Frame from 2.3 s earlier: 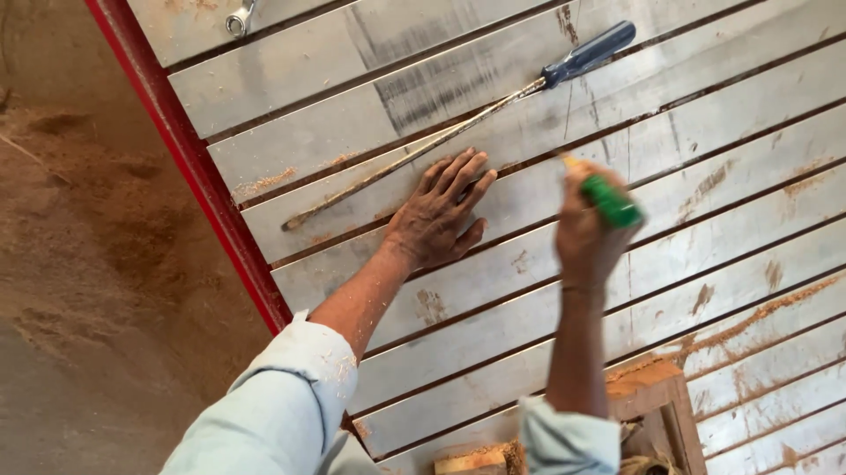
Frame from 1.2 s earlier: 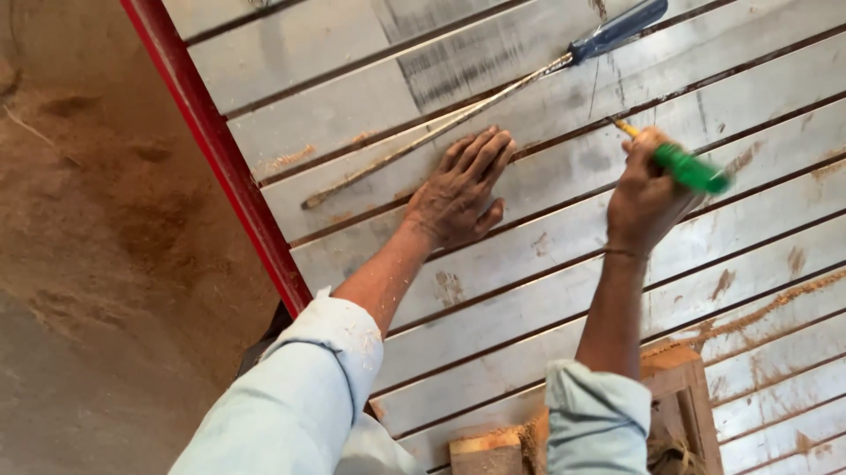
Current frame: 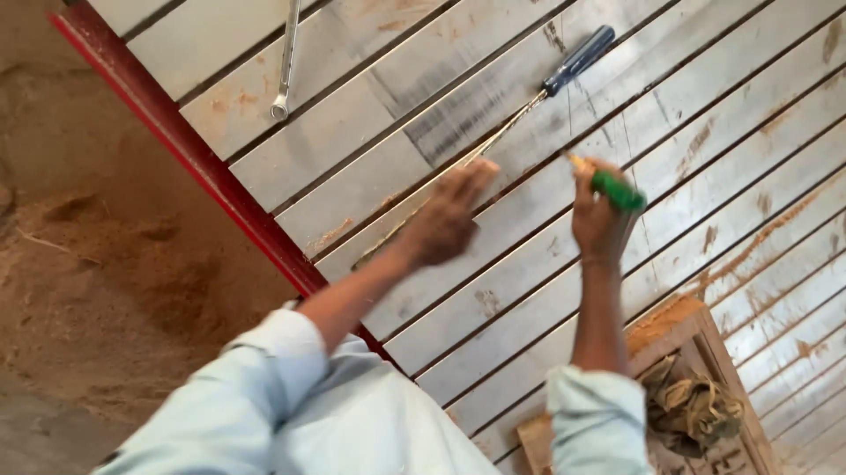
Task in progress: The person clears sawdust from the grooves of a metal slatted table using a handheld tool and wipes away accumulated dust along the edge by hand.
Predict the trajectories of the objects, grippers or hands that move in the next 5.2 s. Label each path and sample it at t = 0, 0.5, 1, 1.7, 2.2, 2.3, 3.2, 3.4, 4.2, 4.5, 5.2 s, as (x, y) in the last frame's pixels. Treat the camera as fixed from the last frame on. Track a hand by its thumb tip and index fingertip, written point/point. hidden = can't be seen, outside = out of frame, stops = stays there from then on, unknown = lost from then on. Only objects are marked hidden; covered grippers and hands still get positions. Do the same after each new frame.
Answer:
green-handled screwdriver: (608, 185) (529, 257) (480, 283) (462, 270) (436, 319) (439, 316) (450, 285) (414, 311) (418, 296) (379, 337) (386, 349)
left hand: (462, 224)/(483, 170) (374, 185)/(382, 131) (369, 185)/(378, 132) (369, 185)/(379, 133) (368, 183)/(375, 131) (367, 179)/(374, 128) (369, 181)/(375, 128) (369, 180)/(376, 129) (367, 174)/(370, 124) stops
right hand: (584, 176)/(587, 170) (511, 228)/(515, 224) (461, 258)/(465, 250) (441, 255)/(445, 249) (415, 289)/(419, 279) (418, 286)/(420, 279) (426, 263)/(428, 256) (394, 292)/(399, 283) (397, 279)/(402, 269) (363, 311)/(364, 302) (363, 321)/(367, 310)

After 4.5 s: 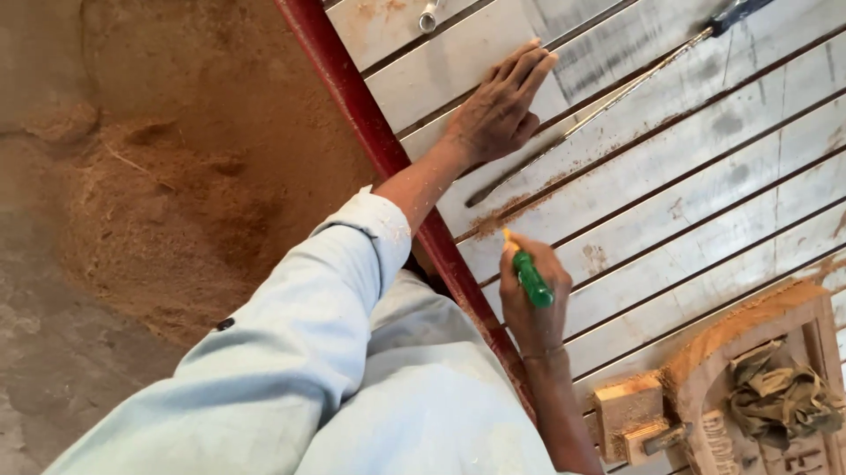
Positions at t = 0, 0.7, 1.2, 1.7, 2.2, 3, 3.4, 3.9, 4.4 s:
green-handled screwdriver: (527, 273) (538, 284) (527, 289) (525, 283) (494, 294) (491, 285) (511, 285) (580, 315) (591, 291)
left hand: (526, 110)/(548, 54) (526, 110)/(549, 55) (531, 107)/(554, 50) (535, 114)/(554, 51) (528, 106)/(550, 51) (527, 107)/(552, 58) (426, 229)/(421, 197) (451, 256)/(433, 216) (436, 195)/(438, 195)
right hand: (514, 246)/(514, 237) (518, 254)/(519, 245) (510, 258)/(511, 249) (502, 259)/(507, 246) (475, 263)/(477, 252) (471, 261)/(475, 250) (488, 269)/(492, 257) (550, 297)/(546, 284) (551, 274)/(550, 263)

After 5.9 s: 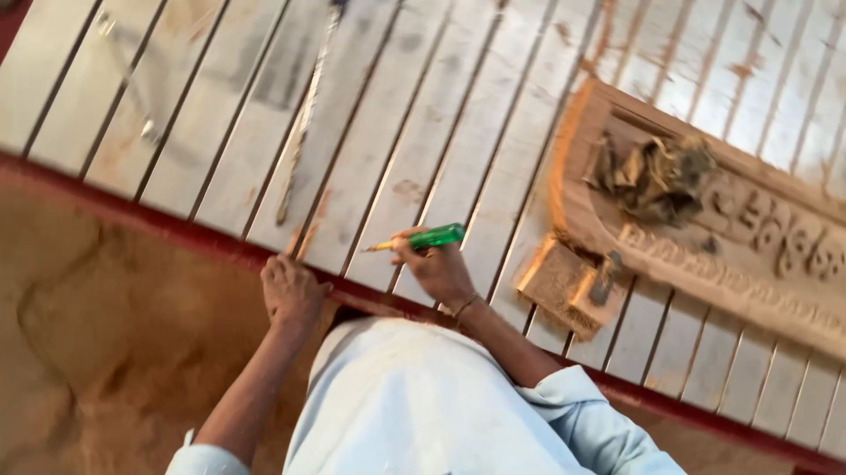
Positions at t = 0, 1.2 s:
green-handled screwdriver: (423, 239) (439, 220)
left hand: (327, 285)/(293, 266) (313, 262)/(310, 259)
right hand: (396, 241)/(394, 241) (413, 224)/(409, 229)

